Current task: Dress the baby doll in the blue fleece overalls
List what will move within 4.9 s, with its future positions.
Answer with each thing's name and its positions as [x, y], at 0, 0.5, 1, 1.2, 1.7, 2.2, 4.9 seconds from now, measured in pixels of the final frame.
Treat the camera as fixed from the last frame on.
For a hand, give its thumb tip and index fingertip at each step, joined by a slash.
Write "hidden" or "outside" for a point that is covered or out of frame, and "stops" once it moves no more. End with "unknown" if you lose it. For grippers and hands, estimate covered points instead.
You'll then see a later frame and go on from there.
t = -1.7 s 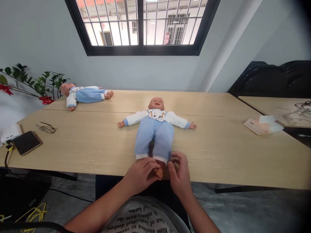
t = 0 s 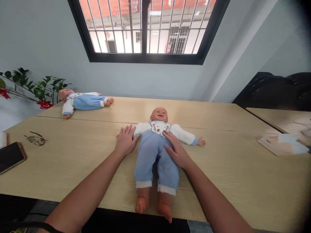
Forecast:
baby doll in blue and white outfit: [158, 141] [162, 140] [190, 116] [202, 114] [226, 109] [232, 109] [232, 109]
baby doll in white top and leggings: [81, 101] [81, 101] [81, 101] [81, 101] [81, 101] [81, 101] [148, 141]
blue fleece overalls: [89, 102] [89, 102] [89, 102] [89, 102] [89, 102] [89, 102] [147, 154]
left hand: [138, 134]/[136, 126] [155, 148]/[158, 135] [176, 120]/[181, 113] [162, 138]/[168, 132] [149, 141]/[151, 139] [135, 125]/[134, 124] [140, 126]/[137, 130]
right hand: [166, 145]/[163, 133] [160, 157]/[154, 142] [178, 122]/[180, 116] [191, 113]/[194, 110] [216, 108]/[218, 107] [175, 123]/[174, 120] [161, 126]/[155, 122]

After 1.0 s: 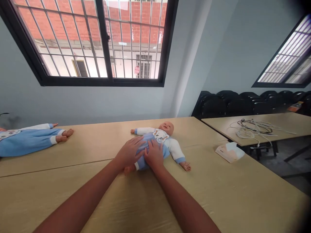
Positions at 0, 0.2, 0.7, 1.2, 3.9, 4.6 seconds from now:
baby doll in blue and white outfit: [155, 144] [168, 135] [185, 126] [189, 127] stops
baby doll in white top and leggings: [15, 141] [15, 141] [15, 141] [15, 141] [119, 174] [121, 167]
blue fleece overalls: [25, 142] [25, 142] [25, 142] [25, 142] [119, 196] [117, 175]
left hand: [143, 150]/[147, 141] [130, 177]/[135, 168] [115, 184]/[117, 181] [96, 165]/[95, 164] [97, 172]/[95, 177] unknown
right hand: [147, 148]/[148, 141] [159, 135]/[162, 130] [178, 125]/[180, 124] [145, 150]/[144, 145] [128, 160]/[123, 155] [128, 154]/[125, 154]

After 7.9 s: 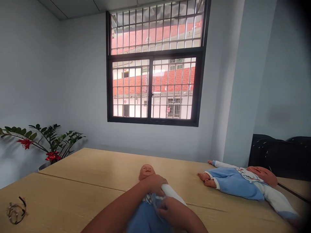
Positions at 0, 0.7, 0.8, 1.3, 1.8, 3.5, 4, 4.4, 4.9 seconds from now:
baby doll in white top and leggings: [146, 200] [150, 200] [150, 200] [146, 199] [149, 201] [155, 195] [156, 194] [152, 199] [152, 200]
blue fleece overalls: [148, 214] [150, 211] [150, 210] [146, 207] [142, 213] hidden hidden hidden [109, 212]

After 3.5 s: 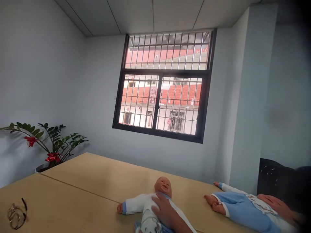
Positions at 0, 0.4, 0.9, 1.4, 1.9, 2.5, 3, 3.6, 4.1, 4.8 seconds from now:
blue fleece overalls: hidden hidden hidden [138, 225] [141, 195] [168, 193] outside outside outside outside
right hand: [153, 207]/[152, 198] [154, 203]/[153, 194] [153, 223]/[149, 211] outside [169, 215]/[162, 198] [209, 226]/[193, 216] outside outside outside outside

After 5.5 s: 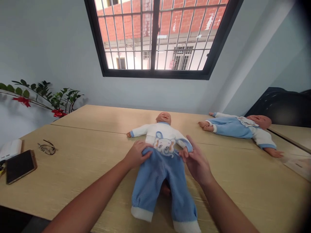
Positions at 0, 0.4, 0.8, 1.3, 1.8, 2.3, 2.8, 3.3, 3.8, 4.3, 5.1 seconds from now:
blue fleece overalls: [163, 173] [165, 182] [165, 182] [163, 182] [163, 183] [164, 190] [164, 205] [168, 203] [167, 202] [170, 200] [162, 218]
left hand: [151, 152]/[153, 146] [156, 162]/[157, 157] [156, 160]/[161, 155] [154, 162]/[160, 155] [158, 175]/[161, 153] [157, 186]/[154, 176] [157, 164]/[155, 168] [155, 164]/[158, 169] [157, 191]/[157, 188] [157, 179]/[159, 180] [138, 220]/[145, 218]
right hand: [190, 150]/[186, 136] [180, 149]/[181, 154] [170, 157]/[168, 154] [167, 171]/[160, 168] [165, 167]/[161, 168] [165, 170]/[161, 170] [160, 191]/[155, 181] [167, 190]/[156, 176] [166, 181]/[160, 173] [165, 192]/[160, 175] [155, 174]/[146, 179]

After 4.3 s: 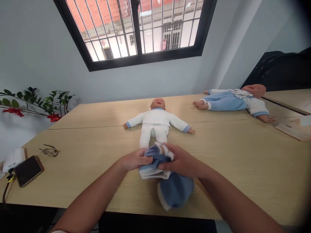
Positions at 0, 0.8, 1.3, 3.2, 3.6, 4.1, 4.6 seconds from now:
baby doll in white top and leggings: [155, 122] [155, 122] [154, 125] [152, 130] [153, 130] [154, 131] [155, 129]
blue fleece overalls: [165, 173] [162, 190] [155, 188] [147, 158] [150, 143] [151, 146] [152, 146]
left hand: [151, 158]/[156, 160] [141, 194]/[147, 192] [132, 187]/[135, 184] [125, 165]/[124, 160] [128, 171]/[126, 164] [143, 141]/[139, 127] [159, 134]/[158, 132]
right hand: [159, 167]/[154, 154] [150, 155]/[143, 160] [143, 148]/[136, 144] [153, 136]/[154, 138] [172, 116]/[168, 121] [161, 129]/[159, 120] [162, 138]/[164, 142]

